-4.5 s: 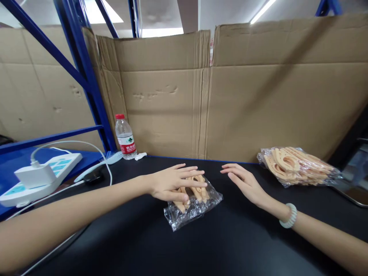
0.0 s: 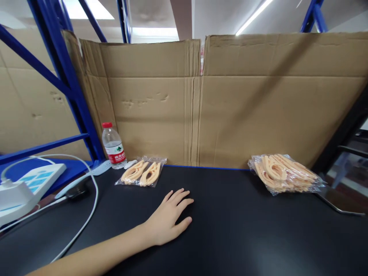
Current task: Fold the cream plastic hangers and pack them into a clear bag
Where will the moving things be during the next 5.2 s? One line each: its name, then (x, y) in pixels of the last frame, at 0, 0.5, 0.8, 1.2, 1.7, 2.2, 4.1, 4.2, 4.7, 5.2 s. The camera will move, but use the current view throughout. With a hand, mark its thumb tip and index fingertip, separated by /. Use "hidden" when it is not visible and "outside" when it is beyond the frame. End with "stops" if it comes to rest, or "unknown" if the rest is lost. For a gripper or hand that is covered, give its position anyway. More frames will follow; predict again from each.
clear plastic hanger bag: (283, 170) (283, 170) (283, 170) (283, 170) (284, 168) (286, 163) (201, 195) (202, 196) (203, 196) (207, 185)

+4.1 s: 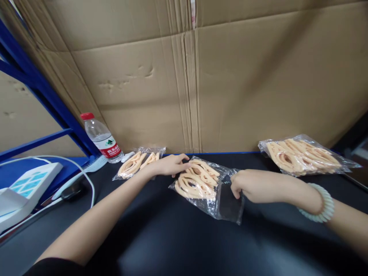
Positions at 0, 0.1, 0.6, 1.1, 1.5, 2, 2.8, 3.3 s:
clear plastic hanger bag: (206, 186) (207, 187) (208, 187) (211, 175) (210, 168) (207, 159) (194, 147) (154, 137)
cream folding plastic hanger: hidden hidden hidden hidden hidden (226, 178) (245, 191) (245, 191)
cream folding plastic hanger: hidden hidden hidden hidden hidden hidden (197, 162) (179, 169)
left hand: (193, 167)/(191, 166) (191, 163)/(186, 170) (191, 176)/(180, 178) (193, 156)/(190, 160) (207, 139)/(206, 142) (204, 126)/(204, 129) (197, 121)/(196, 122) (151, 112)/(149, 114)
right hand: (248, 189)/(239, 198) (249, 183)/(239, 192) (237, 184)/(223, 192) (240, 171)/(223, 170) (243, 165)/(228, 165) (232, 151)/(225, 155) (232, 151)/(226, 159) (232, 152)/(226, 161)

